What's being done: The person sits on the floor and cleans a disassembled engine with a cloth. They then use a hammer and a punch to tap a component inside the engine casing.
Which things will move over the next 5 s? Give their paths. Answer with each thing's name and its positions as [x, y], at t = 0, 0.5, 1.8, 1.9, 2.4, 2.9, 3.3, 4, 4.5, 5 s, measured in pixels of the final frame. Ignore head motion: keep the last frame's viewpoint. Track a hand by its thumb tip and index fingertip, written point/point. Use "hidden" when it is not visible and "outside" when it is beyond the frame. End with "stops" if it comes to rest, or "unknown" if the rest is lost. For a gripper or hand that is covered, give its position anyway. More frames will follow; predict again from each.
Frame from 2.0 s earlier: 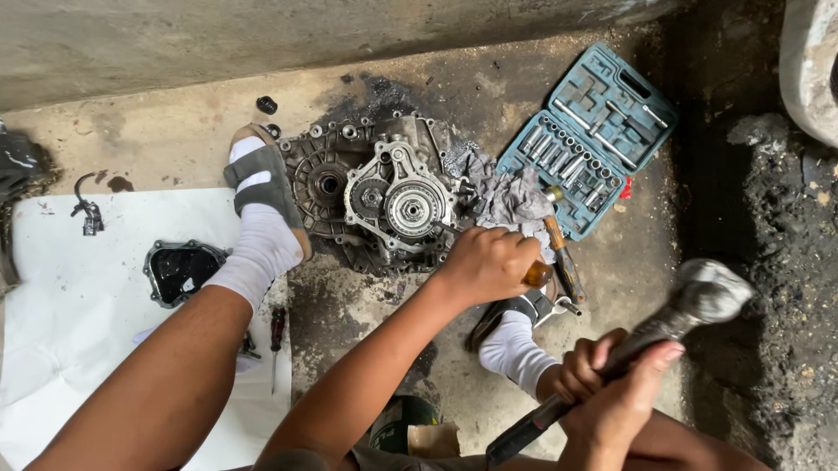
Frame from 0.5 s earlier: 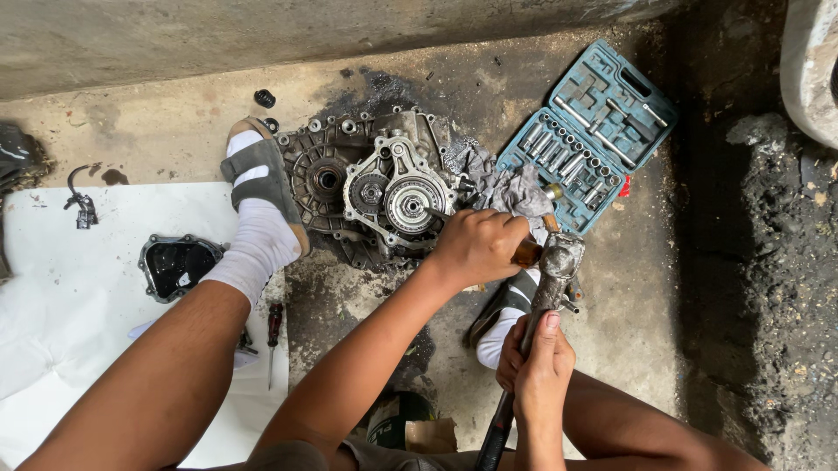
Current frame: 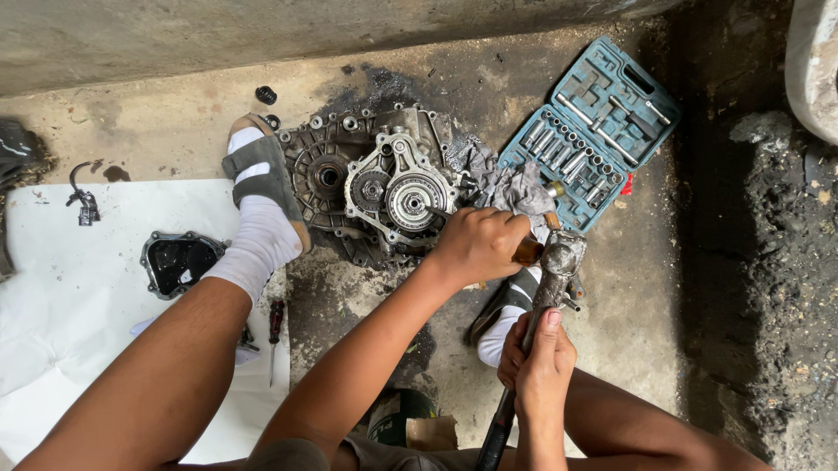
metal hammer with black grip: [540, 327] [685, 385] [549, 334] [531, 329] [556, 330] [548, 331] [543, 333] [536, 331] [533, 332] [535, 308]
amber-handled screwdriver used as a punch: [503, 242] [503, 240] [494, 246] [497, 249] [502, 237] [496, 258] [491, 256] [492, 253] [490, 252] [481, 245]
left hand: [524, 250]/[510, 236] [508, 240]/[501, 239] [523, 249]/[503, 244] [527, 262]/[500, 244] [518, 236]/[509, 231] [513, 256]/[497, 256] [511, 252]/[495, 253] [509, 251]/[496, 249] [521, 258]/[488, 248] [500, 239]/[476, 240]
right hand: [557, 310]/[520, 335] [725, 419]/[633, 388] [580, 327]/[528, 349] [556, 318]/[515, 346] [586, 318]/[538, 346] [576, 318]/[532, 346] [570, 318]/[527, 346] [561, 316]/[522, 347] [556, 318]/[519, 350] [553, 307]/[518, 340]

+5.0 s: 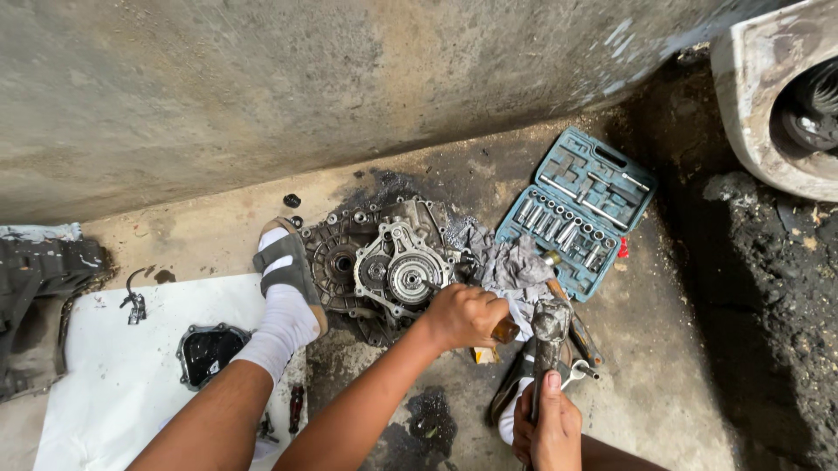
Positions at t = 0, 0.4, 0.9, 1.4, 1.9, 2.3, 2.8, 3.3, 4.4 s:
metal hammer with black grip: [542, 377] [555, 384] [567, 404] [551, 416] [522, 407] [550, 403] [552, 394] [525, 399] [618, 452]
amber-handled screwdriver used as a punch: [484, 318] [494, 336] [399, 275] [403, 268] [405, 268] [484, 323] [489, 317] [481, 322] [482, 317]
left hand: [501, 311]/[480, 314] [528, 329]/[504, 332] [408, 285]/[402, 263] [403, 278]/[399, 252] [406, 274]/[398, 259] [499, 334]/[488, 322] [512, 322]/[500, 316] [509, 332]/[490, 321] [507, 318]/[498, 319]
right hand: [559, 374]/[530, 411] [577, 375]/[539, 409] [591, 385]/[554, 421] [573, 389]/[541, 428] [540, 373]/[511, 411] [579, 375]/[542, 404] [577, 379]/[537, 408] [546, 380]/[515, 412] [630, 462]/[559, 449]

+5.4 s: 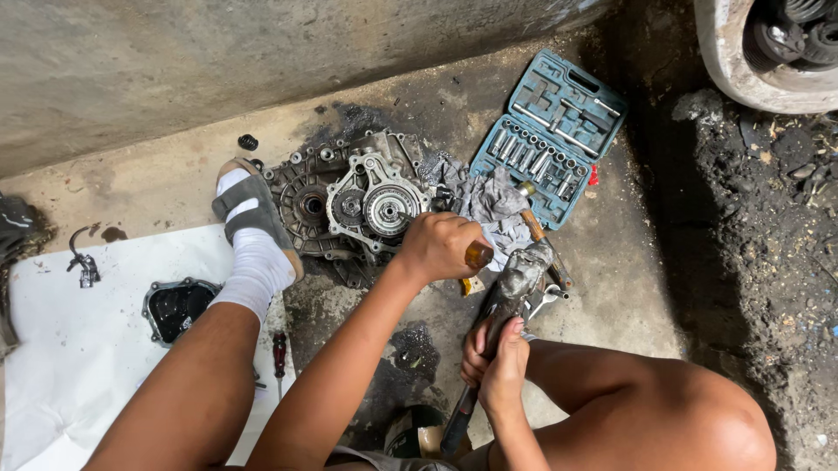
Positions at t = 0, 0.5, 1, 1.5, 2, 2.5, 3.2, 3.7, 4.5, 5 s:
metal hammer with black grip: [495, 330] [490, 327] [489, 324] [544, 331] [539, 336] [556, 335] [519, 330] [575, 340] [560, 333] [523, 329]
amber-handled screwdriver used as a punch: [460, 247] [462, 252] [461, 250] [462, 249] [471, 254] [474, 260] [465, 247] [466, 244] [481, 262] [472, 241]
left hand: [488, 241]/[470, 244] [487, 258]/[474, 248] [485, 259]/[475, 247] [491, 255]/[471, 250] [507, 261]/[479, 252] [511, 275]/[479, 260] [490, 243]/[471, 247] [488, 243]/[474, 243] [504, 260]/[486, 259] [488, 238]/[473, 241]
right hand: [525, 321]/[483, 347] [518, 315]/[481, 343] [509, 315]/[476, 341] [577, 340]/[521, 352] [565, 345]/[514, 356] [596, 331]/[535, 349] [551, 330]/[502, 352] [590, 342]/[535, 355] [600, 327]/[539, 344] [558, 315]/[509, 345]

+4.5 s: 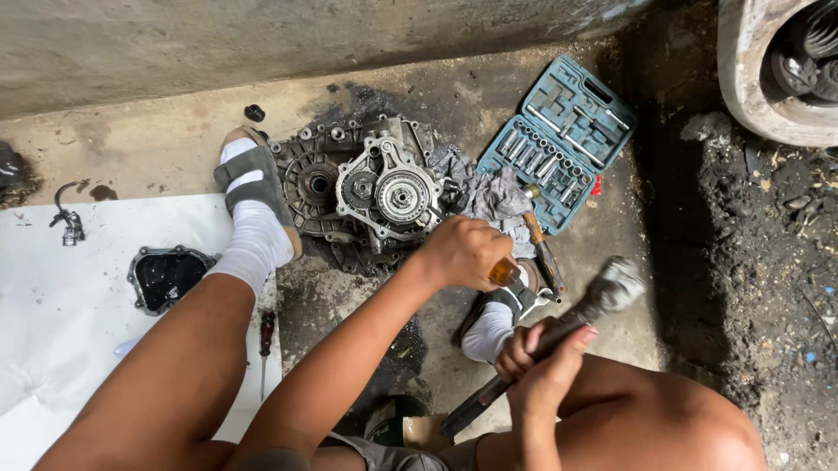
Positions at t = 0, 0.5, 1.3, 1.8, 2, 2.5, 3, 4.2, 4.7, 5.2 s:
metal hammer with black grip: [557, 335] [521, 328] [511, 313] [526, 310] [514, 308] [513, 307] [509, 306] [711, 393] [601, 328] [553, 327]
amber-handled screwdriver used as a punch: [484, 258] [477, 237] [486, 222] [489, 218] [487, 217] [490, 219] [488, 218] [486, 221] [497, 245] [488, 224]
left hand: [507, 258]/[490, 255] [494, 235]/[478, 237] [494, 227]/[486, 222] [510, 214]/[490, 219] [506, 213]/[489, 218] [503, 216]/[491, 219] [503, 218]/[490, 218] [495, 220]/[485, 221] [513, 243]/[497, 248] [502, 221]/[490, 222]
right hand: [598, 333]/[535, 344] [557, 317]/[504, 342] [543, 291]/[502, 323] [558, 288]/[514, 320] [546, 287]/[505, 319] [543, 287]/[503, 320] [540, 287]/[501, 319] [800, 401]/[661, 392] [643, 327]/[573, 343] [597, 308]/[540, 335]

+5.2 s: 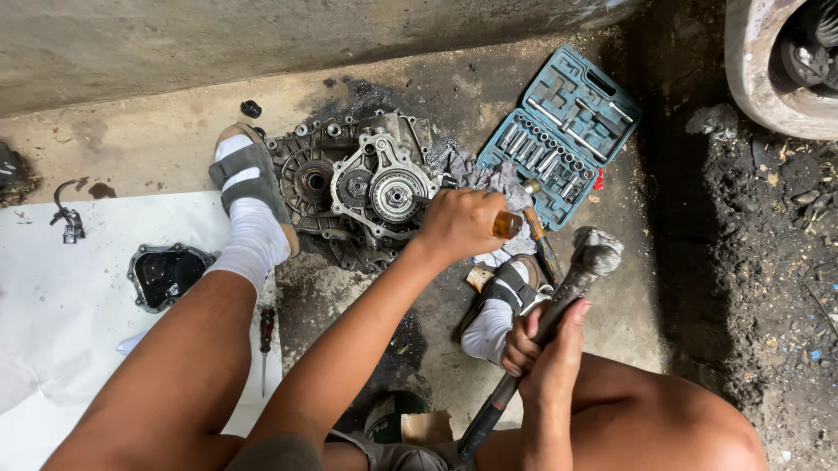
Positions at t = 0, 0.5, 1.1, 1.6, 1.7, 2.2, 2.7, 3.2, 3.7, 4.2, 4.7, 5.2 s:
metal hammer with black grip: [551, 324] [529, 318] [508, 311] [564, 303] [697, 312] [656, 300] [569, 297] [580, 302] [584, 305] [584, 302] [579, 303] [577, 308]
amber-handled screwdriver used as a punch: [486, 220] [485, 209] [487, 207] [490, 201] [489, 196] [434, 176] [381, 188] [374, 199] [378, 181] [377, 167] [383, 176] [426, 186]
left hand: [501, 217]/[488, 218] [500, 204]/[488, 209] [501, 199]/[489, 205] [506, 198]/[491, 198] [507, 195]/[494, 192] [454, 181]/[431, 177] [408, 195]/[367, 177] [410, 206]/[361, 171] [387, 196]/[373, 167] [400, 184]/[373, 187] [398, 203]/[376, 188] [450, 204]/[427, 191]
right hand: [596, 305]/[538, 332] [564, 297]/[517, 330] [539, 289]/[501, 323] [609, 284]/[558, 310] [754, 324]/[661, 336] [717, 289]/[636, 323] [601, 266]/[558, 312] [612, 267]/[568, 313] [619, 268]/[570, 313] [618, 267]/[570, 311] [611, 266]/[564, 312] [608, 289]/[561, 321]

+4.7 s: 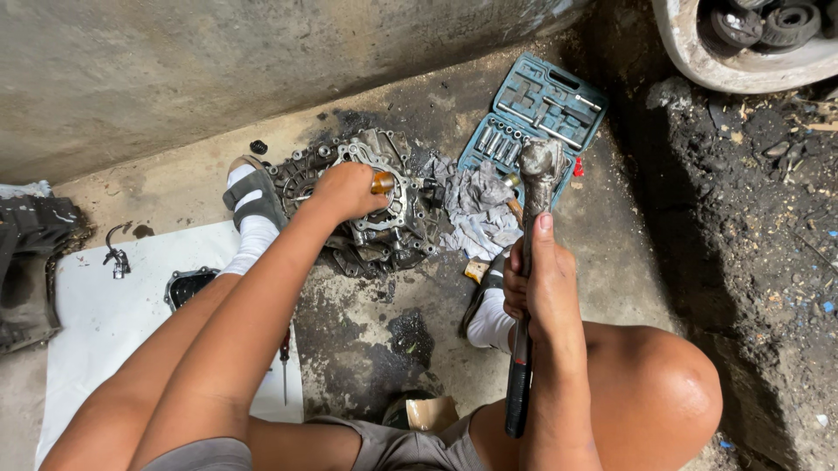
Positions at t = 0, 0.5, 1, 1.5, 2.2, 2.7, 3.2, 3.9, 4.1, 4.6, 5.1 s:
metal hammer with black grip: [532, 255] [534, 263] [514, 281] [501, 277] [492, 281] [494, 282] [500, 280] [606, 259] [531, 270] [548, 276] [502, 275]
amber-handled screwdriver used as a punch: [369, 184] [403, 184] [464, 226] [460, 210] [461, 222] [457, 212] [458, 202] [459, 198] [464, 212] [477, 219] [461, 203]
left hand: [385, 206]/[365, 196] [426, 197]/[406, 190] [474, 234]/[472, 225] [478, 192]/[467, 211] [472, 229]/[463, 219] [478, 195]/[464, 213] [472, 199]/[468, 197] [467, 196]/[463, 194] [497, 207]/[476, 208] [487, 211]/[479, 215] [474, 205]/[462, 199]
right hand: [551, 217]/[523, 267] [554, 239]/[525, 279] [537, 260]/[506, 293] [521, 255]/[493, 292] [512, 257]/[487, 296] [511, 256]/[488, 296] [521, 254]/[494, 292] [624, 233]/[559, 255] [557, 229]/[523, 273] [583, 248]/[539, 287] [524, 246]/[497, 289]

